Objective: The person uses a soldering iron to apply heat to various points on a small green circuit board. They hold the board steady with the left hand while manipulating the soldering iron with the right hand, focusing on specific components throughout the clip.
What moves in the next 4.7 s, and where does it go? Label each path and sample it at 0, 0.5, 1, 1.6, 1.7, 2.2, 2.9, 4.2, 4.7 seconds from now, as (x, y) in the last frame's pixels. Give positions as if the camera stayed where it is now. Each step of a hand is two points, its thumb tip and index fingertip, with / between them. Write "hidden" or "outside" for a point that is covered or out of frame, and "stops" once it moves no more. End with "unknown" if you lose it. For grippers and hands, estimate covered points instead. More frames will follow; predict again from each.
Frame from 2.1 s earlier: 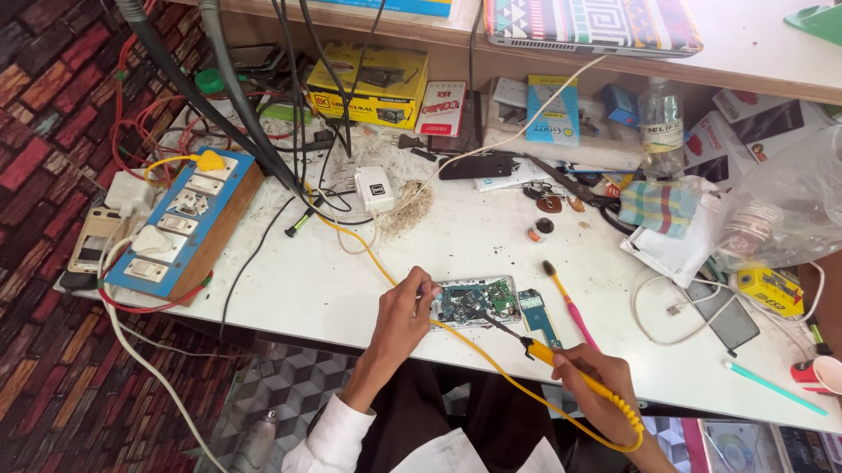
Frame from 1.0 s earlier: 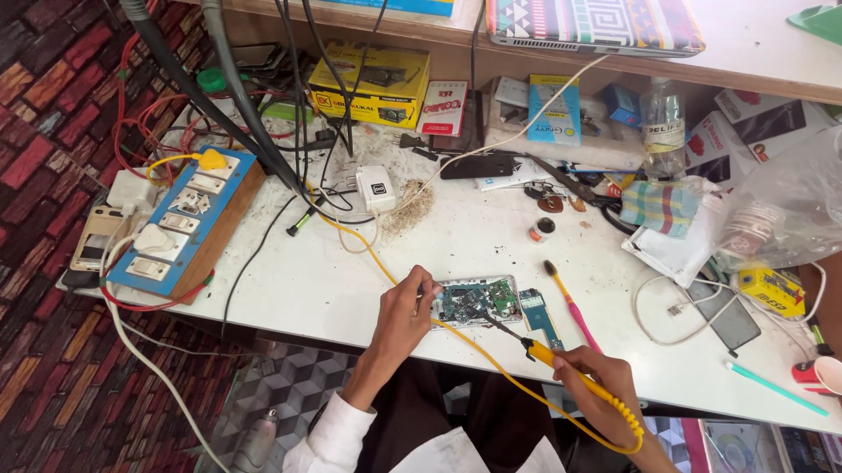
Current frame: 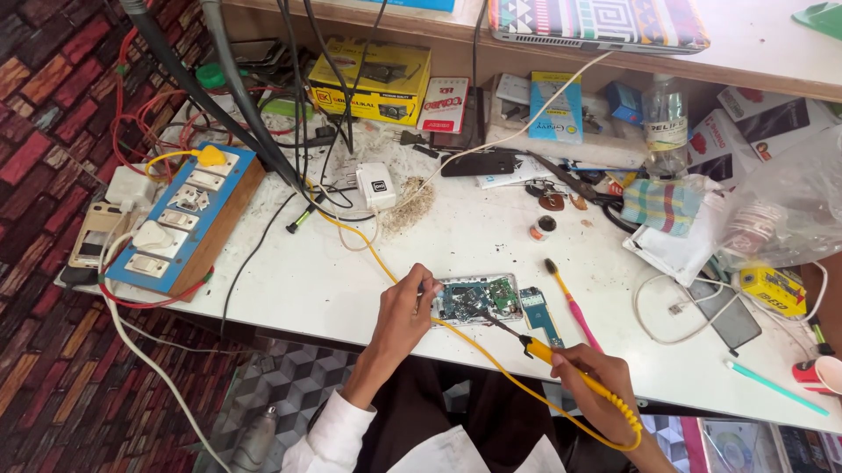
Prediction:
yellow soldering iron: (543, 352) (530, 368) (532, 361) (536, 353) (535, 353) (541, 352) (523, 363) (524, 351) (533, 354)
right hand: (558, 361)/(554, 363) (536, 387)/(535, 371) (540, 370)/(542, 370) (549, 360)/(544, 368) (547, 361)/(542, 365) (553, 358)/(547, 361) (530, 376)/(533, 374) (535, 356)/(533, 369) (547, 361)/(543, 362)

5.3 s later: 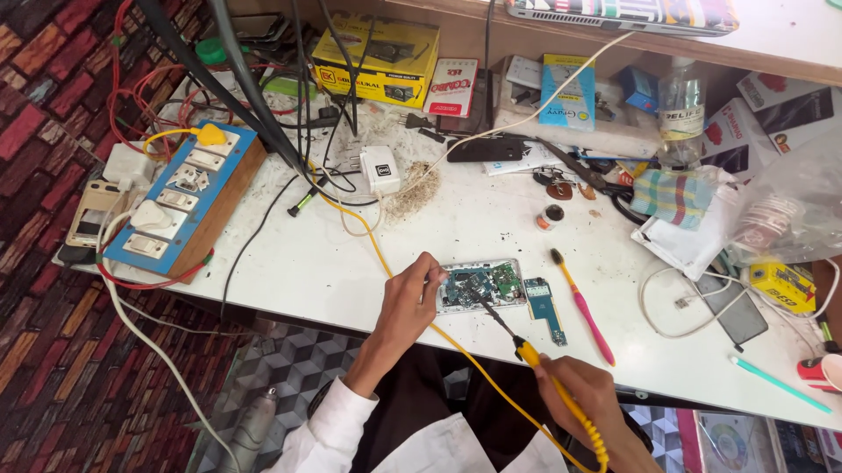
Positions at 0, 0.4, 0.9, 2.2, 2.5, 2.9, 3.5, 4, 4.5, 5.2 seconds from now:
yellow soldering iron: (531, 357) (528, 363) (543, 349) (542, 351) (529, 360) (547, 340) (532, 348) (550, 333) (532, 349) (539, 342)
right hand: (541, 373)/(541, 363) (533, 380)/(534, 368) (555, 352)/(549, 364) (554, 361)/(552, 365) (532, 382)/(532, 365) (559, 340)/(558, 361) (542, 360)/(541, 357) (564, 331)/(559, 352) (538, 360)/(541, 359) (547, 350)/(547, 350)

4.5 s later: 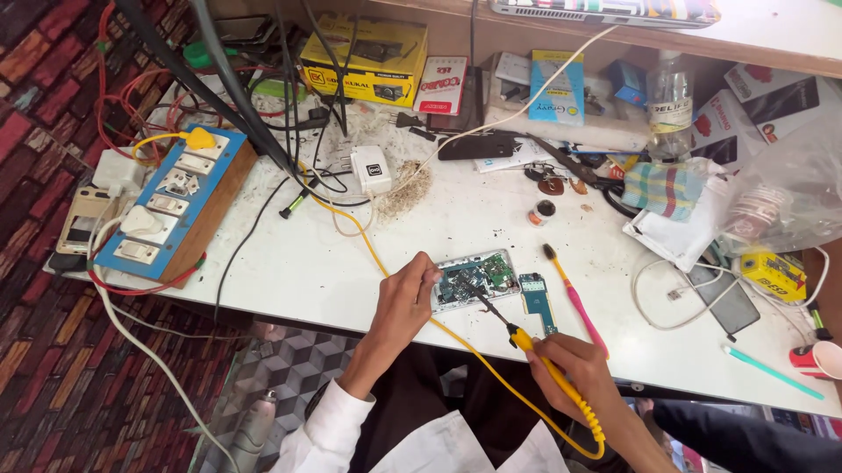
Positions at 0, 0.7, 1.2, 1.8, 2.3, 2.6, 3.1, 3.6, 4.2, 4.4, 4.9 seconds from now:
yellow soldering iron: (528, 346) (535, 338) (556, 328) (550, 336) stops
right hand: (533, 356)/(537, 355) (543, 346)/(543, 346) (569, 331)/(562, 335) (562, 338)/(557, 343) (553, 345)/(550, 347) (555, 344)/(554, 349) (557, 343)/(554, 347) (557, 341)/(554, 343) (553, 345)/(552, 352) (554, 344)/(555, 354) (559, 341)/(558, 349)

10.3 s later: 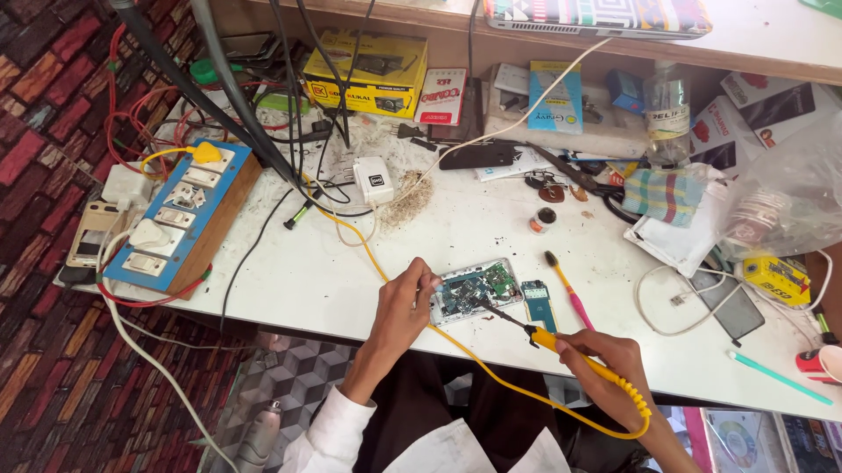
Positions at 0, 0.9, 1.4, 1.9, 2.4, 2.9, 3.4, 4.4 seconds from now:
yellow soldering iron: (550, 342) (545, 337) (543, 338) (549, 332) (549, 338) (540, 342) (542, 323) (547, 351)
right hand: (561, 345)/(559, 344) (556, 339)/(559, 351) (553, 341)/(553, 344) (564, 330)/(561, 343) (560, 338)/(559, 347) (548, 351)/(545, 345) (554, 323)/(552, 334) (560, 356)/(559, 358)

